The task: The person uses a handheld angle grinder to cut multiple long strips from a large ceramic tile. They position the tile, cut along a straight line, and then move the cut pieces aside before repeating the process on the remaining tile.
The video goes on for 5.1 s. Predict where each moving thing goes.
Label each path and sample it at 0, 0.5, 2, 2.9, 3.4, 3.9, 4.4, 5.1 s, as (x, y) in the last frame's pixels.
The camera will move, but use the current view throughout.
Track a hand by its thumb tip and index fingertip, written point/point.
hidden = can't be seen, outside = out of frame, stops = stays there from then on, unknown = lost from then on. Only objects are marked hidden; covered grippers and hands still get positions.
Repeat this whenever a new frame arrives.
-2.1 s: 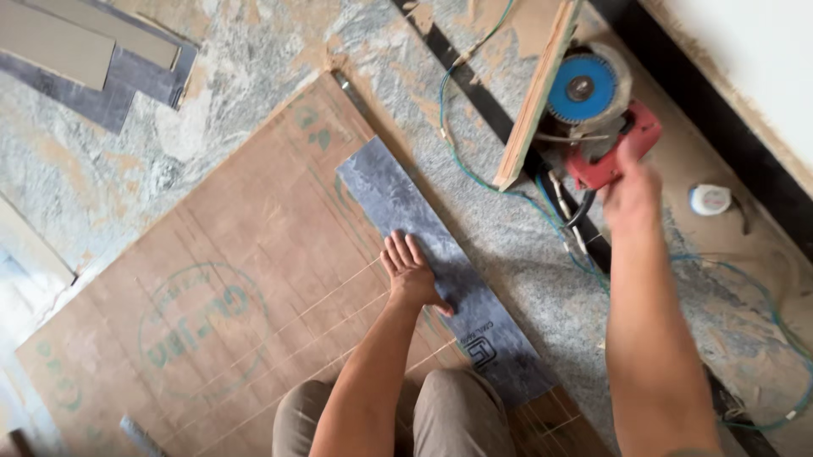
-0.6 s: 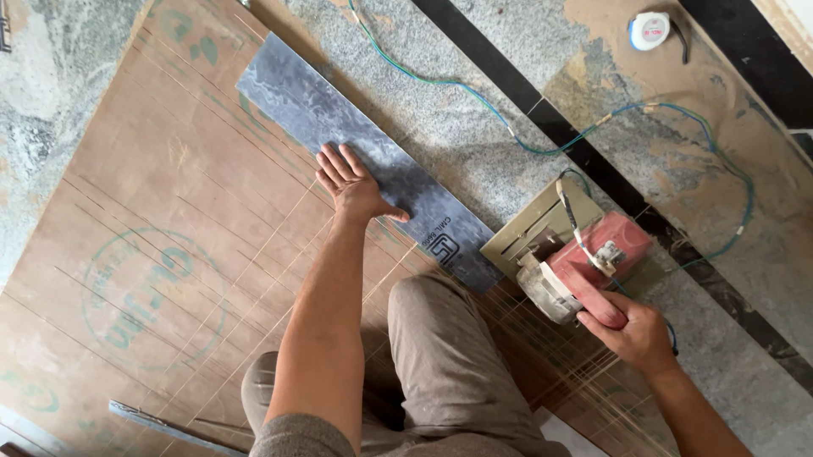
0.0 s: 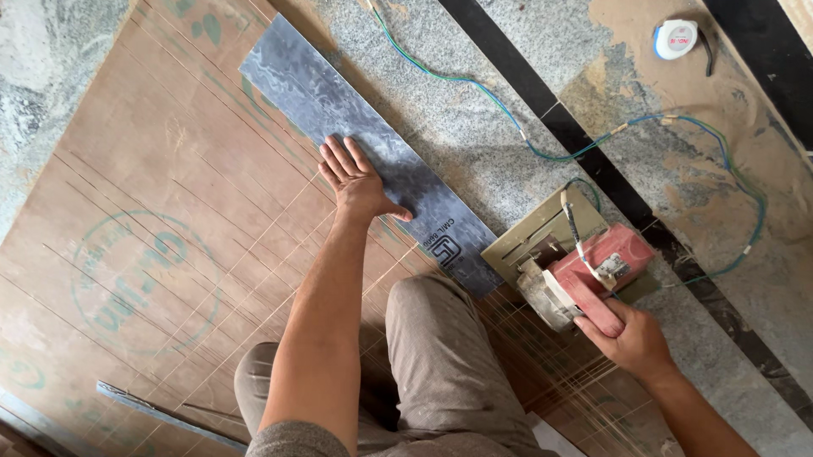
red handheld cutter with blue blade: (572, 267) (552, 244) (382, 82) outside outside (619, 3) (628, 23) (610, 95)
long blue marbled tile with logo: (372, 155) (369, 154) (392, 181) (411, 183) (405, 191) (407, 201) (409, 199) (417, 208)
thin blue tile strip: hidden hidden hidden hidden (417, 171) (417, 171) (417, 171) (447, 171)
left hand: (410, 222)/(340, 142) (409, 221)/(339, 141) (426, 231)/(367, 151) (444, 239)/(389, 155) (430, 241)/(370, 162) (424, 247)/(362, 168) (429, 244)/(365, 163) (422, 265)/(372, 237)
right hand: (578, 320)/(590, 308) (553, 296)/(562, 272) (387, 96)/(419, 96) outside outside (705, 40)/(647, 42) (683, 65)/(657, 48) (530, 230)/(540, 224)

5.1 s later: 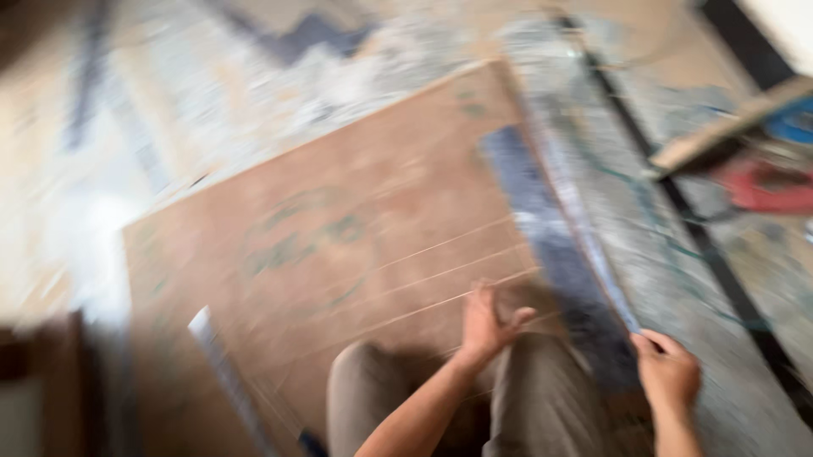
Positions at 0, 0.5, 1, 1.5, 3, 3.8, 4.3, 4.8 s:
long blue marbled tile with logo: (559, 260) (559, 260) (561, 246) (550, 256) (547, 258) (543, 248) (549, 264) (544, 258)
thin blue tile strip: (587, 241) (299, 253) (240, 378) (288, 334) stops
left hand: (534, 313)/(492, 279) (341, 300)/(335, 294) (288, 384)/(265, 391) (523, 289)/(544, 230) (538, 296)/(561, 249) (540, 297)/(560, 249) (559, 272)/(567, 243) (556, 262)/(533, 227)
right hand: (635, 334)/(645, 334) (438, 375)/(438, 333) (605, 365)/(639, 350) (586, 396)/(644, 370) (583, 412)/(634, 392) (613, 409)/(634, 409) stops

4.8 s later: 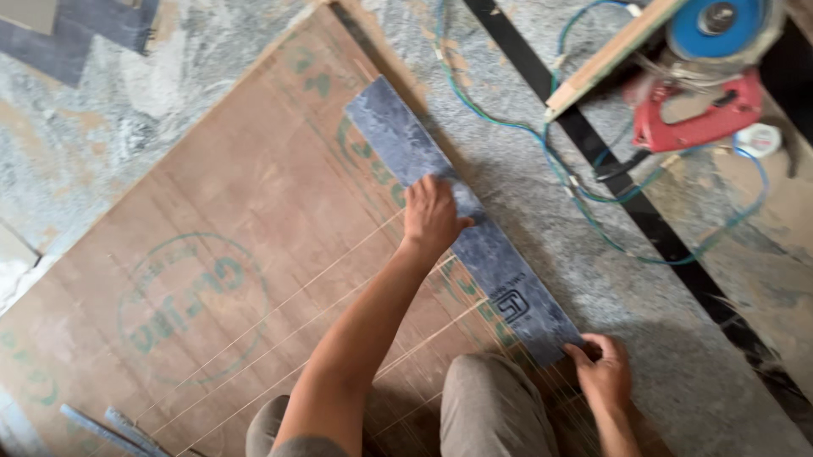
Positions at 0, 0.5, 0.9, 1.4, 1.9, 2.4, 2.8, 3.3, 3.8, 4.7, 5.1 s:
red handheld cutter with blue blade: (692, 66) (692, 66) (671, 51) (643, 194) (639, 358) (646, 359) (653, 372) (663, 389) (644, 365) (622, 328) (605, 309)
long blue marbled tile with logo: (464, 222) (450, 221) (447, 222) (443, 216) (435, 208) (436, 211) (435, 210) (437, 212) (431, 215) (437, 211) (439, 210)
left hand: (477, 225)/(444, 188) (477, 276)/(423, 192) (469, 281)/(420, 196) (472, 280)/(423, 194) (473, 279)/(425, 192) (472, 281)/(422, 193) (472, 283)/(422, 197) (473, 285)/(424, 198) (476, 285)/(425, 198) (483, 284)/(432, 197) (484, 284)/(435, 197)
right hand: (568, 348)/(588, 340) (640, 239)/(638, 235) (743, 71)/(699, 79) (695, 264)/(679, 241) (649, 417)/(659, 400) (659, 420)/(671, 402) (669, 441)/(682, 423) outside/(695, 442) (660, 433)/(672, 415) (632, 382)/(645, 375) (616, 358)/(628, 354)

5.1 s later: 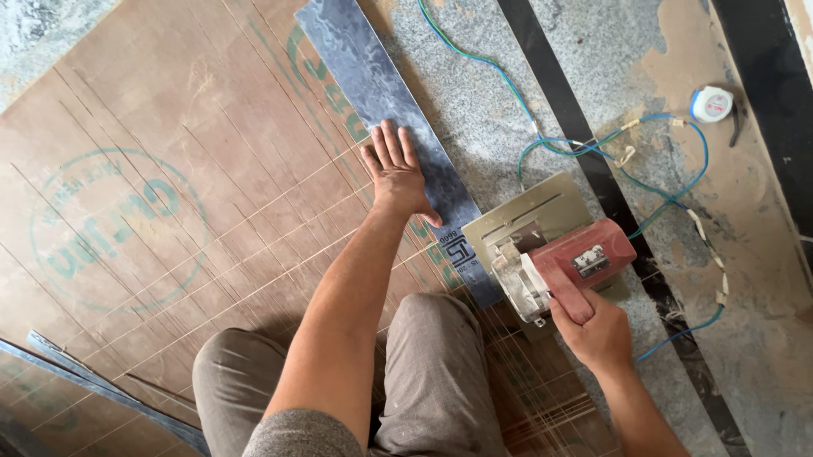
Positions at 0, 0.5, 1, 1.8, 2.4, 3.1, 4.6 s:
red handheld cutter with blue blade: (550, 256) (528, 221) (503, 172) (463, 90) (422, 18) hidden (672, 130)
long blue marbled tile with logo: (400, 146) (402, 146) (408, 141) (412, 149) (414, 154) (417, 158) (413, 176)
left hand: (439, 227)/(397, 131) (441, 226)/(400, 130) (446, 224)/(405, 129) (446, 227)/(410, 133) (451, 232)/(417, 138) (455, 238)/(426, 141) (427, 237)/(384, 137)
right hand: (552, 302)/(563, 299) (531, 254)/(546, 258) (506, 196)/(524, 195) (462, 95)/(492, 100) outside/(425, 12) unknown

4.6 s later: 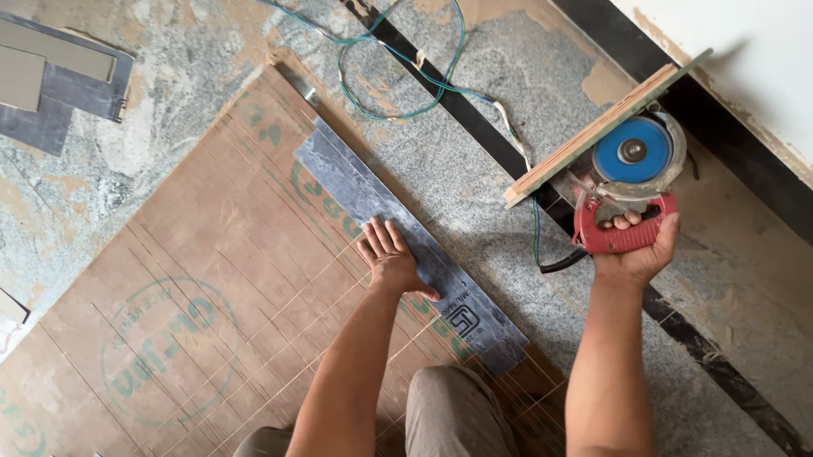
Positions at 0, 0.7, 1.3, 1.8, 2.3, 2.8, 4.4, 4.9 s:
long blue marbled tile with logo: (409, 250) (412, 237) (412, 237) (412, 237) (412, 237) (412, 237) (412, 237) (427, 245)
thin blue tile strip: (423, 231) (430, 220) (368, 229) outside outside outside hidden outside
left hand: (436, 302)/(385, 223) (434, 308)/(374, 254) (342, 379)/(348, 345) outside outside outside unknown
right hand: (687, 215)/(649, 197) (507, 331)/(538, 305) (436, 321)/(441, 315) (359, 436)/(352, 395) (402, 404)/(408, 361) (410, 383)/(415, 338) outside (502, 347)/(540, 312)

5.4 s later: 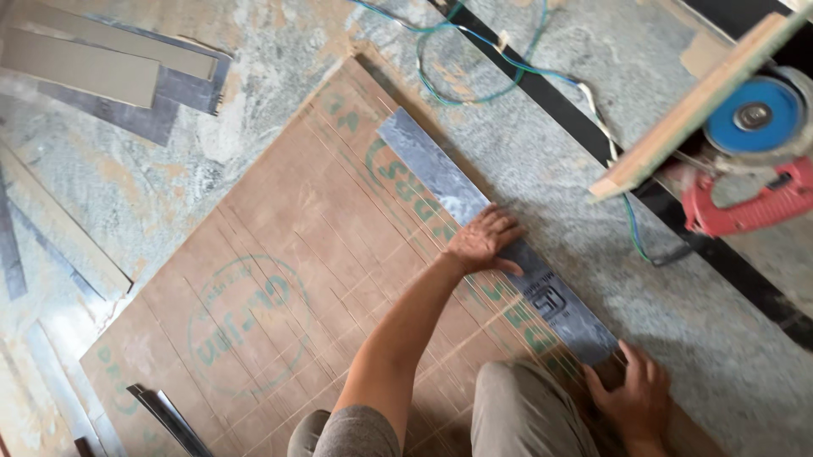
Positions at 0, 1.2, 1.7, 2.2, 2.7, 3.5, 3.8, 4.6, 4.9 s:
long blue marbled tile with logo: (498, 237) (496, 237) (482, 224) (480, 220) (495, 233) (493, 234) (493, 235) (494, 234) (493, 228)
left hand: (524, 277)/(528, 222) (521, 282)/(520, 229) (520, 285)/(521, 236) (522, 285)/(522, 236) (521, 254)/(511, 206) (411, 113)/(393, 116) stops
right hand: (589, 368)/(625, 343) (591, 371)/(627, 345) (593, 375)/(631, 353) (591, 373)/(632, 349) (594, 368)/(628, 346) (590, 368)/(631, 342) (592, 374)/(631, 343) (598, 378)/(633, 358) (598, 377)/(636, 355)

